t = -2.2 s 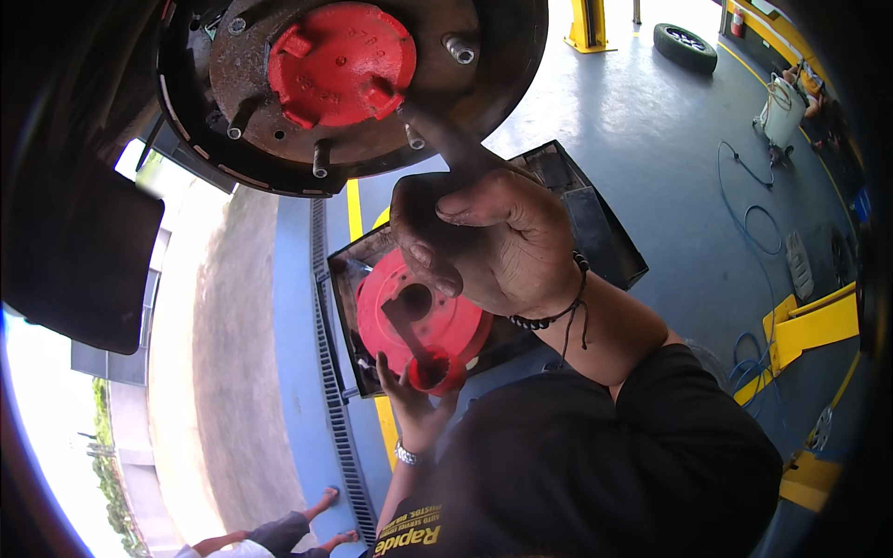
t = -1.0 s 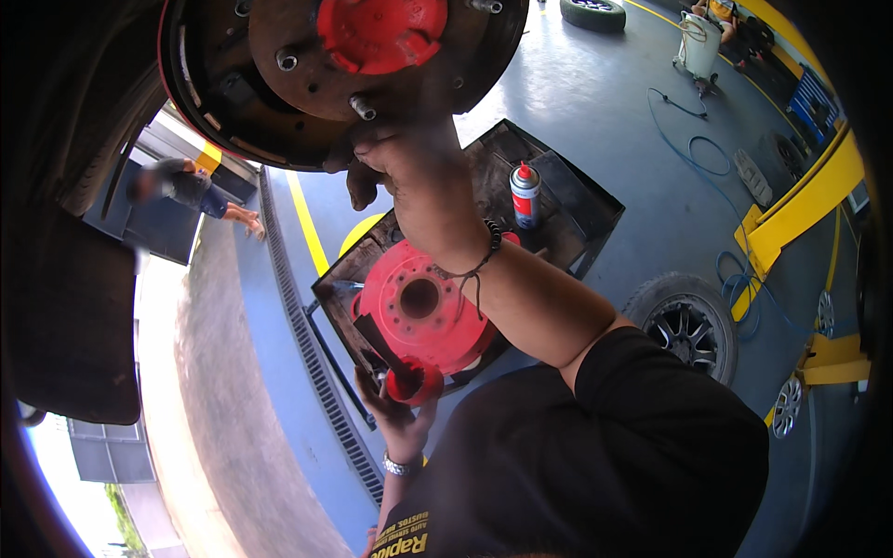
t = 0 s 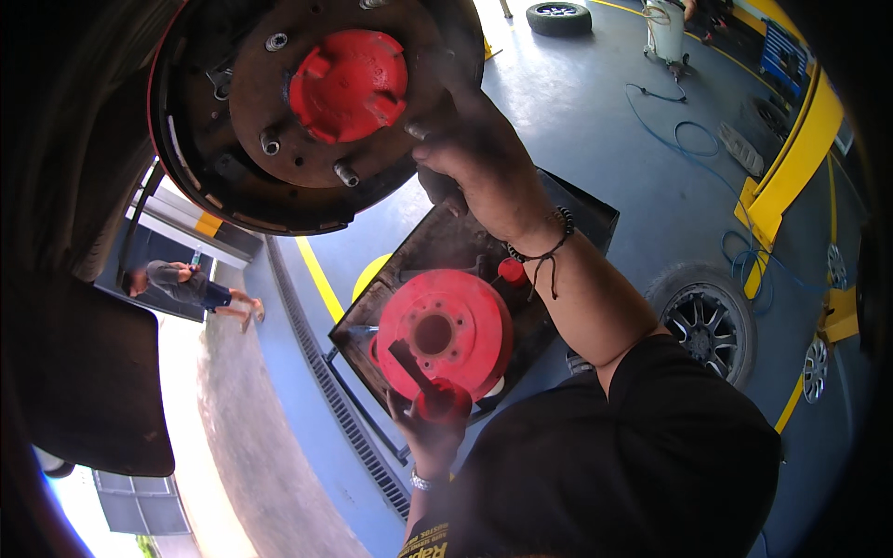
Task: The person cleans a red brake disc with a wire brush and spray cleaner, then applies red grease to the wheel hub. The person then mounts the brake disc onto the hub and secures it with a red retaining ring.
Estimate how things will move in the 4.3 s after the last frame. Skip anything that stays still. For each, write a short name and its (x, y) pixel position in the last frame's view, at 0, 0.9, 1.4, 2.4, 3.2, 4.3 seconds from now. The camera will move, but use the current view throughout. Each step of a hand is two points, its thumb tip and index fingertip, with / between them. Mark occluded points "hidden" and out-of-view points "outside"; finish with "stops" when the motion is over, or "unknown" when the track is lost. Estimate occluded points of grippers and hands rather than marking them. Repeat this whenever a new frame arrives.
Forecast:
red grease cup with applicator stick: (441, 403) (442, 363) (475, 366) (430, 385) (436, 393) (429, 399)
left hand: (469, 407)/(391, 388) (468, 376)/(388, 356) (495, 392)/(414, 337) (452, 400)/(368, 372) (461, 401)/(370, 382) (450, 412)/(375, 381)
right hand: (421, 158)/(412, 75) (495, 369)/(469, 338) (509, 364)/(482, 345) (419, 117)/(372, 44) (409, 103)/(383, 55) (401, 108)/(359, 32)

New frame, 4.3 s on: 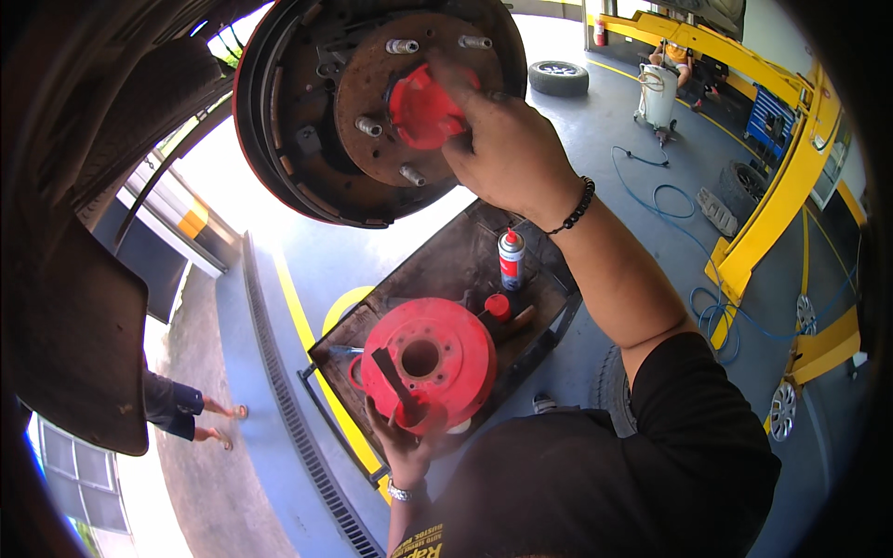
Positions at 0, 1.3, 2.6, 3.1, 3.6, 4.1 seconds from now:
red grease cup with applicator stick: (419, 414) (429, 423) (421, 432) (418, 414) (464, 418) (445, 409)
left hand: (441, 428)/(365, 394) (451, 439)/(375, 401) (441, 448)/(371, 402) (441, 431)/(357, 406) (472, 450)/(403, 379) (466, 428)/(382, 381)
right hand: (457, 133)/(440, 61) (472, 161)/(461, 107) (489, 188)/(467, 122) (477, 403)/(450, 380) (506, 426)/(489, 409) (504, 327)/(476, 264)

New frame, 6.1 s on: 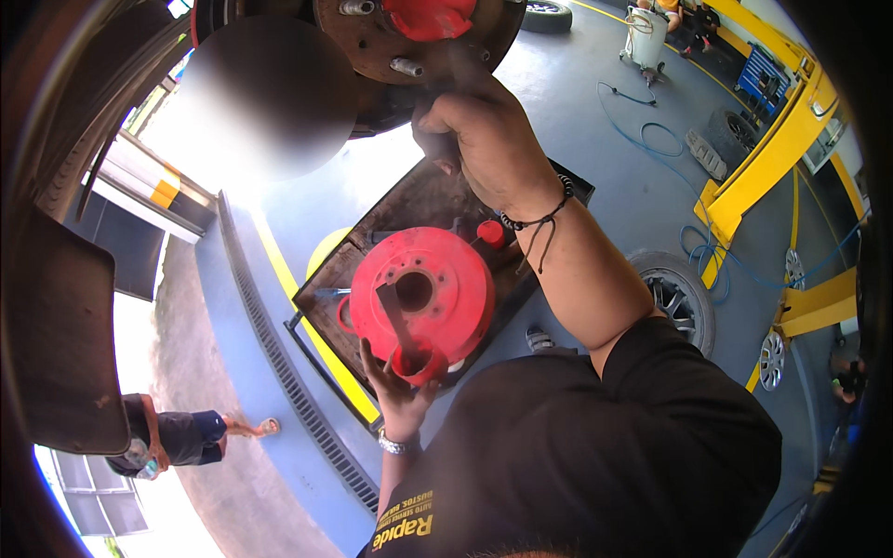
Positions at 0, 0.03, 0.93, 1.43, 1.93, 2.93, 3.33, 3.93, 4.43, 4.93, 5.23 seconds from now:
red grease cup with applicator stick: (417, 363) (417, 362) (419, 358) (435, 352) (474, 327) (398, 409) (387, 414) (421, 390) (431, 383) (400, 405) (396, 410)
left hand: (437, 380)/(360, 340) (437, 379)/(361, 338) (438, 377)/(364, 340) (456, 368)/(378, 339) (495, 348)/(417, 316) (421, 421)/(351, 410) (411, 425)/(338, 415) (445, 402)/(373, 371) (449, 397)/(385, 366) (424, 415)/(351, 400) (422, 417)/(351, 413)
right hand: (431, 110)/(416, 65) (429, 110)/(413, 68) (472, 82)/(420, 47) (507, 63)/(457, 40) (484, 46)/(442, 32) (417, 322)/(417, 289) (421, 320)/(422, 302) (458, 396)/(437, 375) (466, 383)/(443, 370) (461, 304)/(440, 292) (458, 288)/(442, 287)

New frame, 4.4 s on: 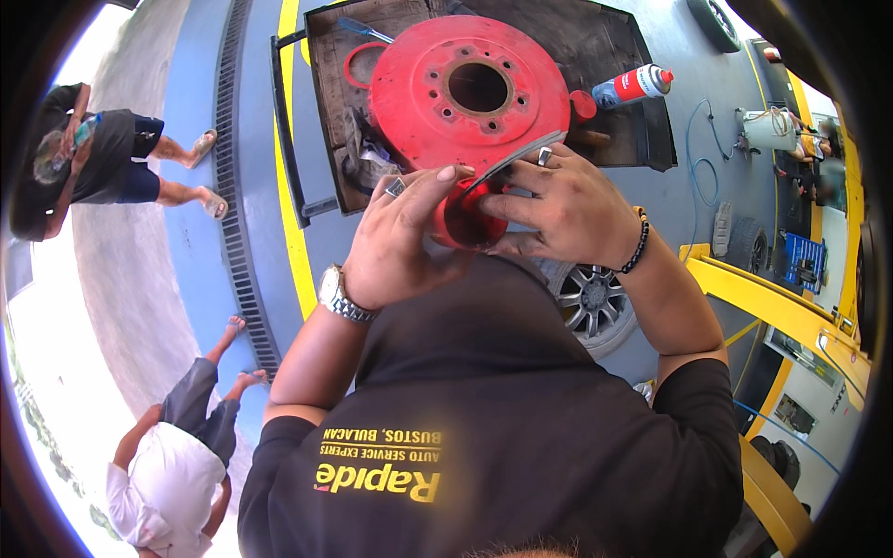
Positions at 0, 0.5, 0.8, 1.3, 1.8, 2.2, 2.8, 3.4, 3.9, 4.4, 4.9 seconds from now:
red grease cup with applicator stick: (470, 216) (384, 213) (368, 215) (383, 210) (402, 188) (412, 178) (463, 170) (420, 192) (421, 195) (421, 188) (406, 199)
left hand: (458, 242)/(448, 156) (398, 240)/(325, 172) (388, 239)/(306, 189) (410, 230)/(318, 200) (428, 213)/(338, 176) (433, 202)/(358, 157) (474, 200)/(416, 127) (438, 216)/(359, 171) (443, 217)/(364, 174) (441, 211)/(360, 171) (428, 220)/(346, 187)
right hand: (502, 243)/(491, 211) (523, 148)/(504, 117) (522, 128)/(497, 112) (500, 116)/(477, 118) (513, 117)/(482, 113) (531, 118)/(491, 110) (521, 160)/(481, 160) (550, 72)/(500, 72) (545, 73)/(504, 71) (535, 86)/(497, 73) (526, 112)/(500, 105)

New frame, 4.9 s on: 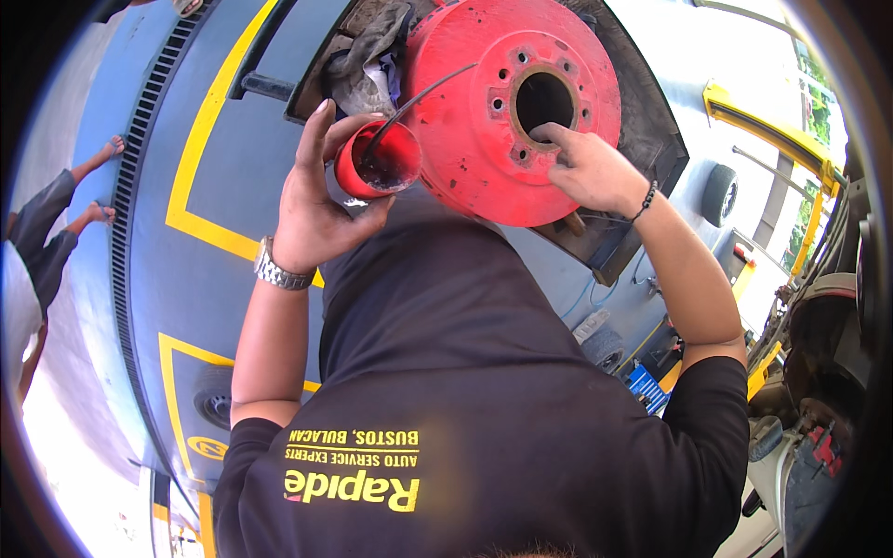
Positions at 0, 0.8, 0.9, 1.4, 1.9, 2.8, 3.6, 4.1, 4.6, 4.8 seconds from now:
red grease cup with applicator stick: (378, 159) (404, 165) (418, 173) (478, 190) (427, 167) (393, 173) (384, 179) (383, 175) stops
left hand: (378, 193)/(325, 94) (403, 202)/(357, 95) (415, 208)/(375, 106) (456, 218)/(476, 130) (415, 204)/(370, 95) (388, 218)/(326, 102) (374, 221)/(316, 106) (372, 216)/(312, 104) stops
right hand: (556, 164)/(536, 132) (599, 151)/(564, 126) (585, 192)/(544, 161) (537, 219)/(499, 183) (610, 186)/(572, 127) (590, 132)/(570, 94) (574, 103)/(563, 87) (571, 99)/(533, 86) (598, 83)/(599, 97) (556, 112)/(526, 105)

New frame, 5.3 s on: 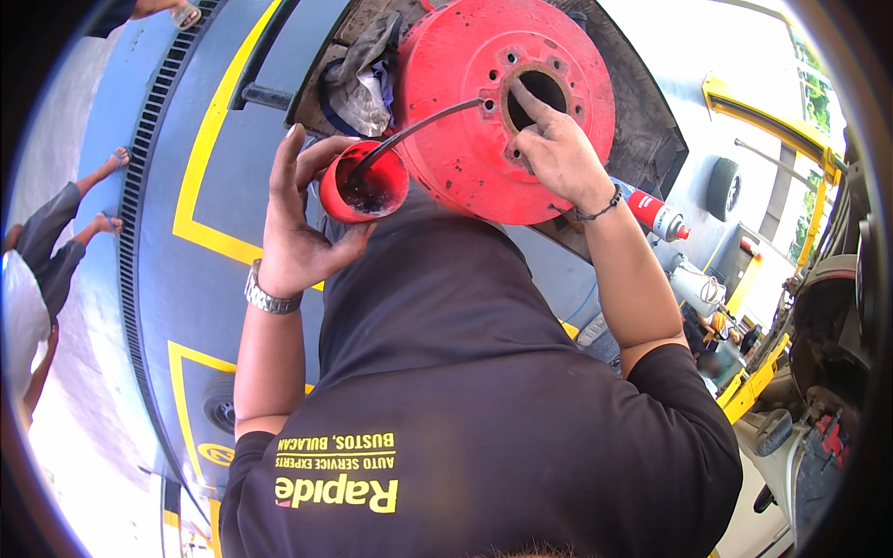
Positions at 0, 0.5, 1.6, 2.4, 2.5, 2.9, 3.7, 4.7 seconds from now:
red grease cup with applicator stick: (364, 181) (368, 181) (369, 132) outside outside outside stops
dirty multicolored rag: (360, 84) (360, 84) (360, 84) (360, 84) (360, 84) (374, 84) (458, 156) (638, 301)
left hand: (360, 221)/(296, 122) (362, 219)/(299, 119) (340, 158)/(273, 72) (401, 4)/outside (402, 2)/outside (353, 96)/(378, 49) (435, 100)/(461, 111) (618, 264)/(622, 252)
right hand: (528, 137)/(516, 87) (537, 138)/(509, 115) (511, 66)/(513, 81) (603, 215)/(587, 205) (596, 232)/(583, 221) (522, 262)/(524, 235) (320, 206)/(399, 139) (563, 305)/(578, 261)

